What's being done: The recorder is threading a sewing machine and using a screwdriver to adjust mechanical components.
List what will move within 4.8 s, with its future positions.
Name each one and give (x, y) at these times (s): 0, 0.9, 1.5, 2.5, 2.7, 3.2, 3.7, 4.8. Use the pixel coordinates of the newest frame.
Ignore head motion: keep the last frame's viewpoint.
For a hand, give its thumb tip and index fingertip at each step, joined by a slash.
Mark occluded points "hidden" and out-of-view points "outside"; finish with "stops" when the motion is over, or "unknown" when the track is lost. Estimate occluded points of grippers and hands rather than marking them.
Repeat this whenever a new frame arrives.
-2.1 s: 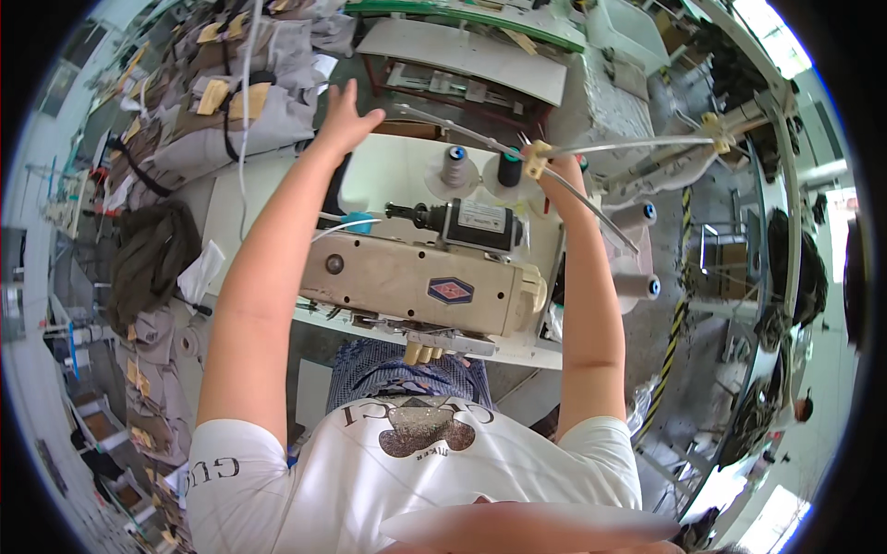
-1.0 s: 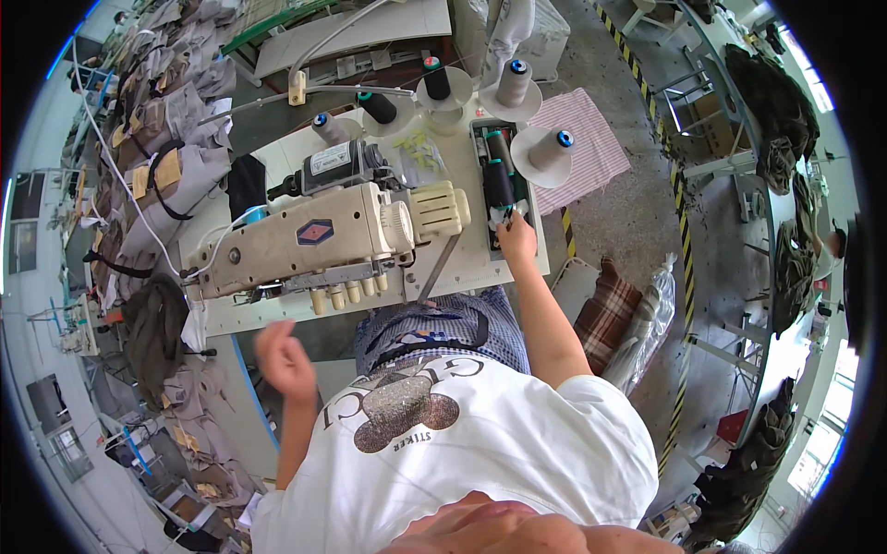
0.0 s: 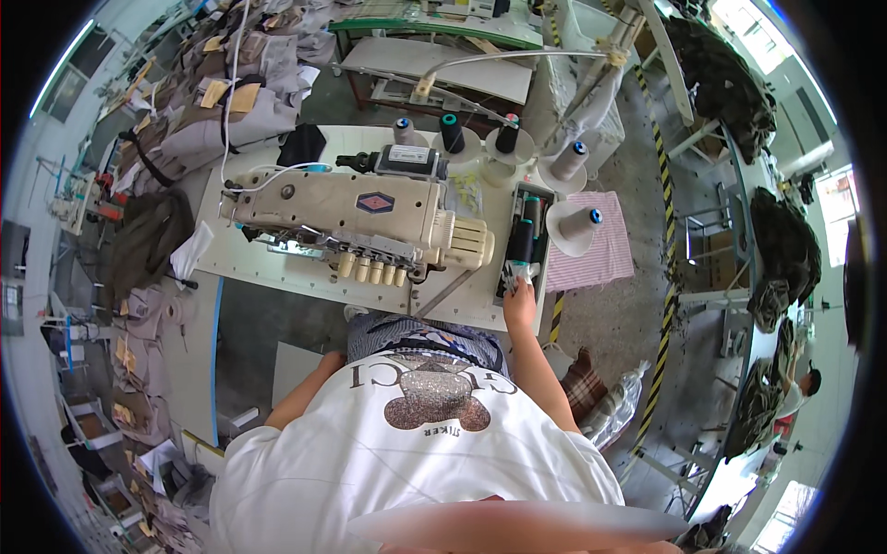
left hand: (347, 360)/(347, 359) (337, 352)/(333, 344) (320, 322)/(321, 321) (318, 300)/(313, 299) (316, 301)/(314, 302) (277, 240)/(279, 236) (282, 247)/(273, 221) (272, 242)/(264, 221)
right hand: (511, 291)/(519, 274) (458, 345)/(459, 344) (409, 362)/(417, 362) (369, 367)/(372, 361) (365, 364)/(367, 359) (384, 382)/(388, 381) (386, 381)/(392, 382) (351, 365)/(358, 380)

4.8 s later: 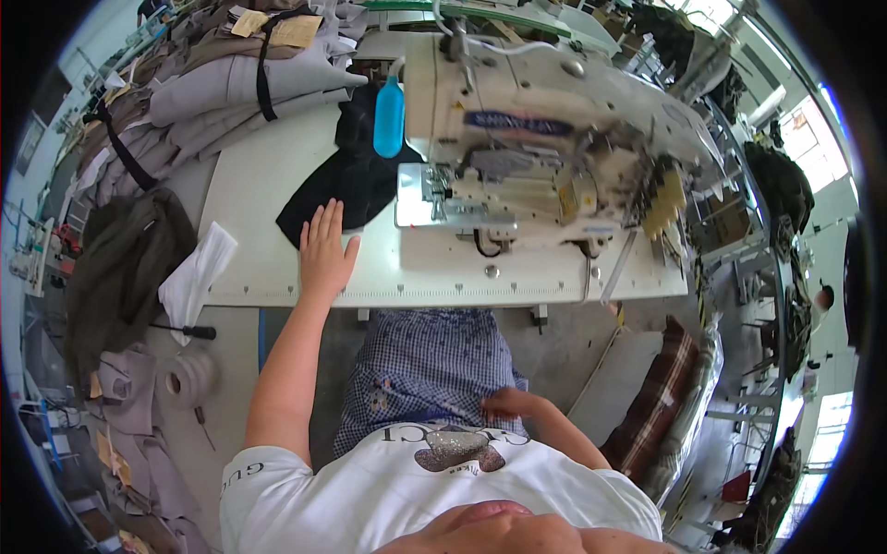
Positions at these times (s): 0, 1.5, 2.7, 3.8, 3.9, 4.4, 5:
red-handled screwdriver: hidden (560, 209) (562, 215) (565, 214) (565, 217) (621, 331) (695, 533)
right hand: (481, 403)/(494, 419) (562, 228)/(556, 214) (562, 233)/(557, 217) (564, 232)/(560, 216) (563, 235)/(559, 219) (605, 316)/(599, 288) outside

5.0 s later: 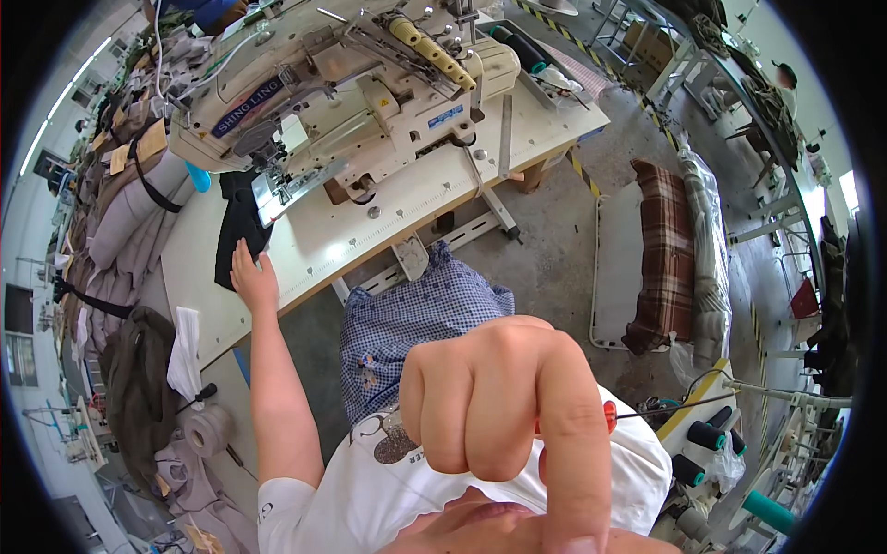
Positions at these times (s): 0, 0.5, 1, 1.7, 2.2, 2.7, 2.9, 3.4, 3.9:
red-handled screwdriver: (617, 415) (583, 390) hidden hidden hidden hidden hidden hidden hidden
right hand: (584, 481)/(526, 543) (561, 455)/(510, 508) (406, 296)/(405, 296) (433, 320)/(426, 314) (433, 322)/(423, 315) (435, 320)/(424, 314) (435, 320)/(425, 312) (433, 322)/(425, 318) (432, 323)/(425, 322)

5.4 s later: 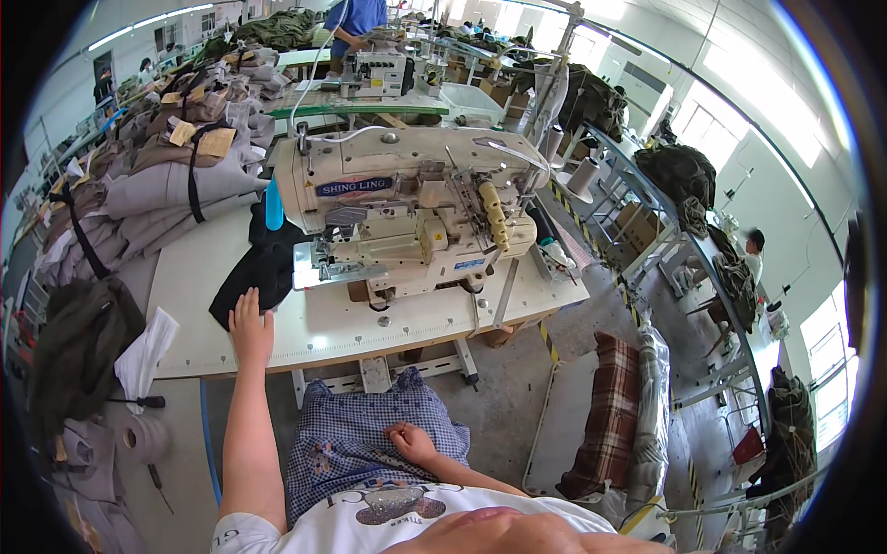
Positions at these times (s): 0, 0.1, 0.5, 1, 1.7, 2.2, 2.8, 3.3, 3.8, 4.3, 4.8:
red-handled screwdriver: hidden hidden hidden hidden hidden (581, 124) hidden hidden hidden hidden (620, 156)
gray thread cone with blue tip: (552, 143) (552, 143) (552, 143) (552, 143) (552, 143) (552, 143) (552, 143) hidden hidden hidden (564, 121)
right hand: (393, 434)/(388, 433) (399, 432)/(393, 431) (497, 377)/(488, 361) (597, 204)/(593, 184) (653, 163)/(644, 160) (572, 121)/(561, 122) (576, 119)/(575, 127) (571, 123)/(577, 129) (573, 125)/(588, 131) (589, 128)/(589, 130) (606, 151)/(600, 146)

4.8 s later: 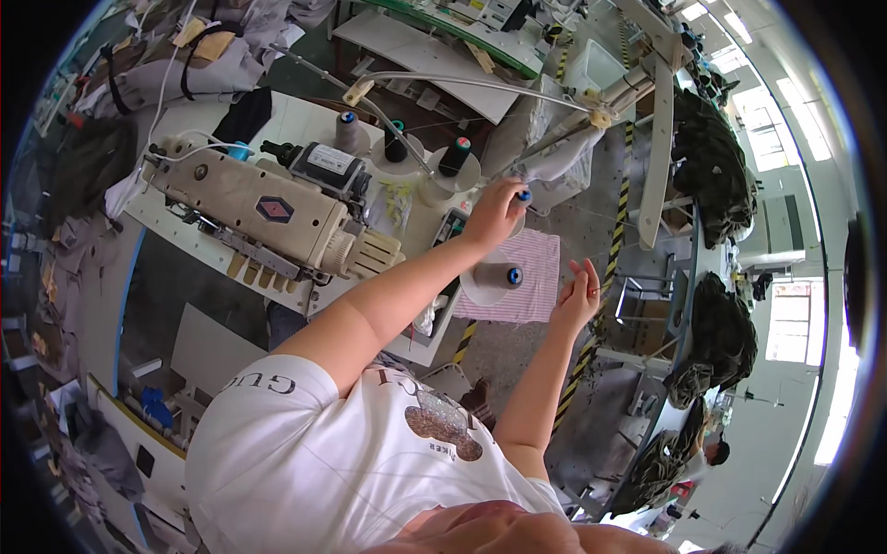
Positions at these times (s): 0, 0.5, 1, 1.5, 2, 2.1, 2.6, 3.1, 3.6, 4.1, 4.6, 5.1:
gray thread cone with blue tip: (516, 202) (518, 184) (407, 181) (416, 151) (456, 148) stops
black thread cone with red and green tip: (455, 157) (455, 157) (455, 157) (495, 150) (534, 193) (531, 195) (517, 203) stops
left hand: (522, 212)/(523, 185) (525, 205)/(516, 175) (432, 191)/(409, 180) (445, 164)/(422, 148) (471, 166)/(461, 145) (470, 170)/(460, 149) (459, 178)/(452, 170) (509, 159)/(514, 162) (470, 147)/(476, 154) (476, 153)/(481, 161) (471, 167)/(472, 171) (449, 165)/(456, 173)
right hand: (583, 270)/(584, 259) (611, 333)/(609, 324) (467, 168)/(488, 156) (484, 148)/(511, 135) (530, 197)/(560, 183) (532, 197)/(561, 183) (520, 203)/(543, 191) (514, 207)/(532, 191) (488, 182)/(482, 179) (490, 171)/(480, 178) (480, 194)/(478, 198) (476, 192)/(471, 171)

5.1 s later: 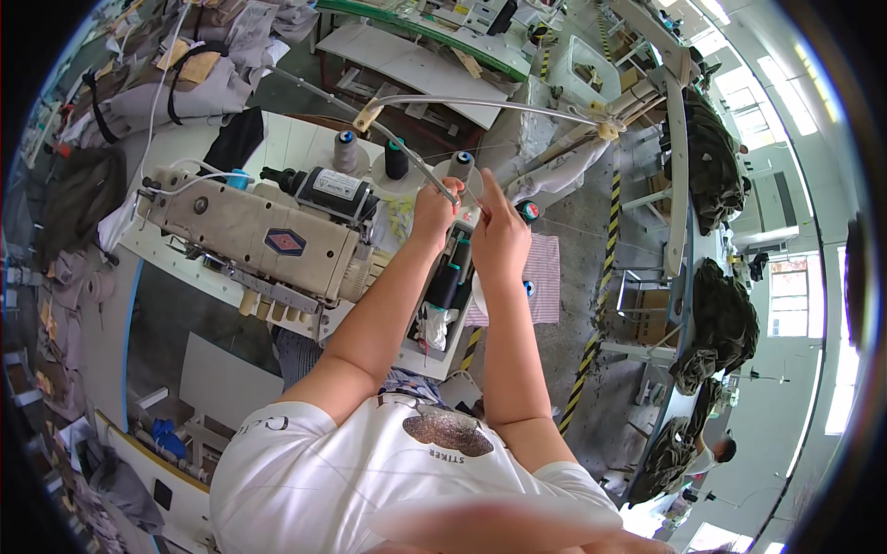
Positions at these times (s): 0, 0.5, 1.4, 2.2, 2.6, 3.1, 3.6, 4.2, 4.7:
left hand: (455, 181)/(463, 189) (455, 189)/(466, 192) (458, 180)/(467, 174) (482, 163)/(487, 147) (481, 173)/(484, 164) (480, 173)/(490, 163) (485, 153)/(492, 157) (442, 172)/(451, 170) (487, 173)/(493, 163)
right hand: (487, 210)/(480, 189) (468, 197)/(449, 180) (501, 186)/(495, 182) (491, 164)/(492, 162) (499, 161)/(501, 160) (506, 159)/(508, 160) (499, 150)/(502, 156) (515, 148)/(519, 153) (512, 158)/(513, 154)

